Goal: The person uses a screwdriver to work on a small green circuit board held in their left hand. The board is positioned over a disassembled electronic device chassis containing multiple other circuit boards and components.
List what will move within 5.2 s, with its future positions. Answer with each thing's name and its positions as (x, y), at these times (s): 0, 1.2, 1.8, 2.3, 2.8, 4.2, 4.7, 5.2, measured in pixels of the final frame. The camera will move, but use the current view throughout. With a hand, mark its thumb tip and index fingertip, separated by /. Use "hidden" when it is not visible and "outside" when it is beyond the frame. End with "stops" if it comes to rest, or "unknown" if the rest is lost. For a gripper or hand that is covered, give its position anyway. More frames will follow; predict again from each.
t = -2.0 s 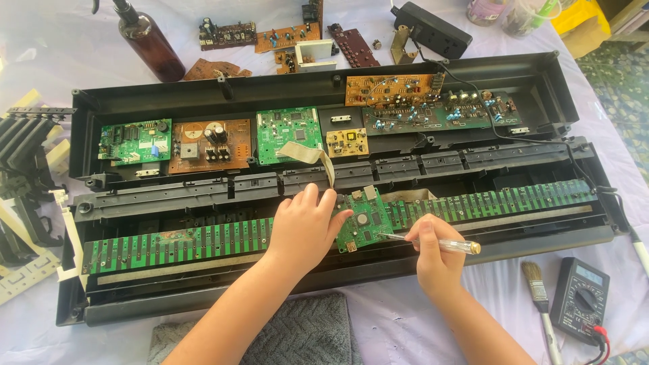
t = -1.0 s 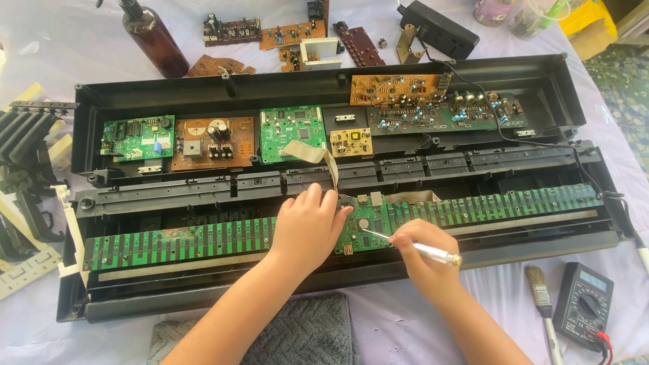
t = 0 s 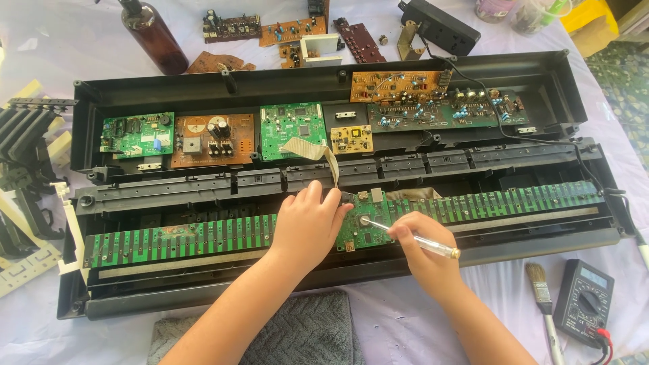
clear-handled tester screwdriver: (416, 239) (419, 241) (423, 227) (429, 234) stops
right hand: (399, 224)/(391, 237) (399, 222)/(395, 227) (405, 213)/(398, 213) (415, 214)/(402, 225) stops

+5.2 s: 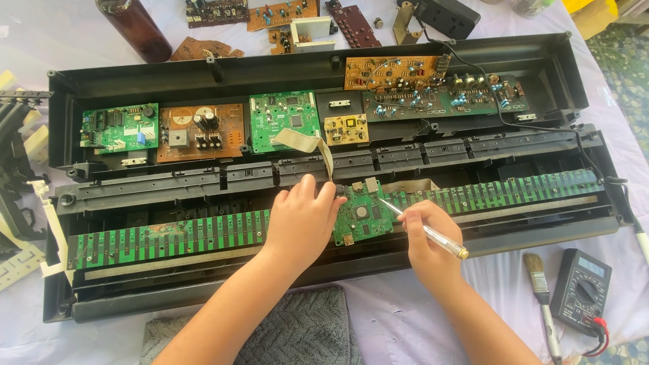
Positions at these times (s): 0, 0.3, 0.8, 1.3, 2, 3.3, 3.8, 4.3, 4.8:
right hand: (412, 210)/(400, 224) (410, 209)/(399, 224) (412, 209)/(399, 223) (410, 209)/(399, 222) (412, 210)/(400, 225) (426, 210)/(407, 231) (429, 207)/(408, 224) (423, 206)/(408, 224) (430, 208)/(410, 229)

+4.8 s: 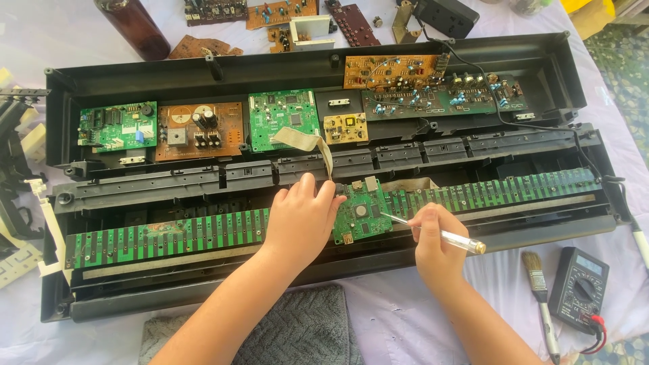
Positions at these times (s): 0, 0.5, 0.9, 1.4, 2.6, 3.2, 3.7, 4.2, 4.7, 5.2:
clear-handled tester screwdriver: (435, 232) (435, 231) (436, 231) (437, 232) (433, 238) (441, 237) (429, 246) (405, 251) stops
right hand: (429, 207)/(410, 227) (432, 206)/(409, 228) (433, 207)/(409, 230) (432, 207)/(410, 232) (424, 212)/(405, 239) (434, 212)/(411, 240) (416, 227)/(402, 247) (381, 239)/(385, 252) (389, 237)/(386, 254) (381, 239)/(384, 256)

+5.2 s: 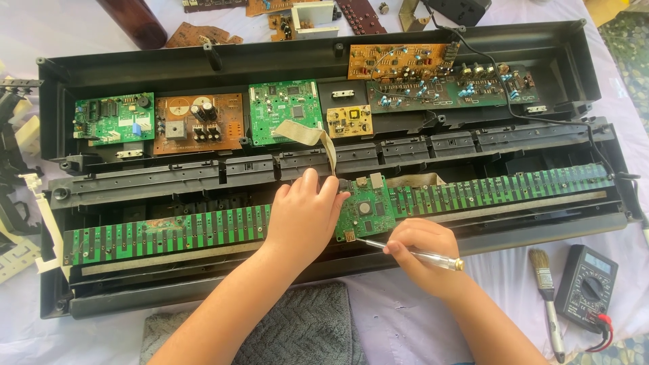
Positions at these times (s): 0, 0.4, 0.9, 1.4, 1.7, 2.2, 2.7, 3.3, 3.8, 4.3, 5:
clear-handled tester screwdriver: (414, 253) (408, 242) (405, 239) (403, 241) (405, 242) (405, 243) (401, 238) (394, 240) (392, 236) (401, 224) (397, 227)
right hand: (386, 239)/(389, 255) (386, 230)/(387, 243) (380, 229)/(379, 236) (380, 232)/(377, 237) (382, 232)/(380, 240) (381, 234)/(379, 240) (377, 231)/(376, 229) (386, 235)/(369, 233) (378, 235)/(375, 231) (392, 217)/(387, 219) (390, 221)/(382, 222)

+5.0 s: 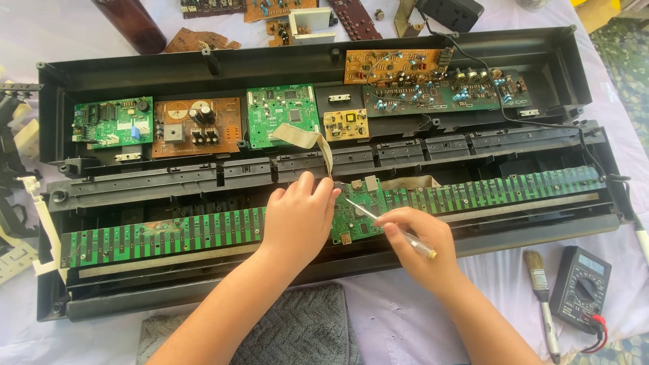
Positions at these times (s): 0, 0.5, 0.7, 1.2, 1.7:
clear-handled tester screwdriver: (393, 228) (390, 226) (393, 231) (396, 230) (407, 227)
right hand: (386, 222)/(378, 223) (380, 227)/(376, 223) (383, 227)/(377, 226) (391, 222)/(381, 225) (408, 215)/(393, 223)

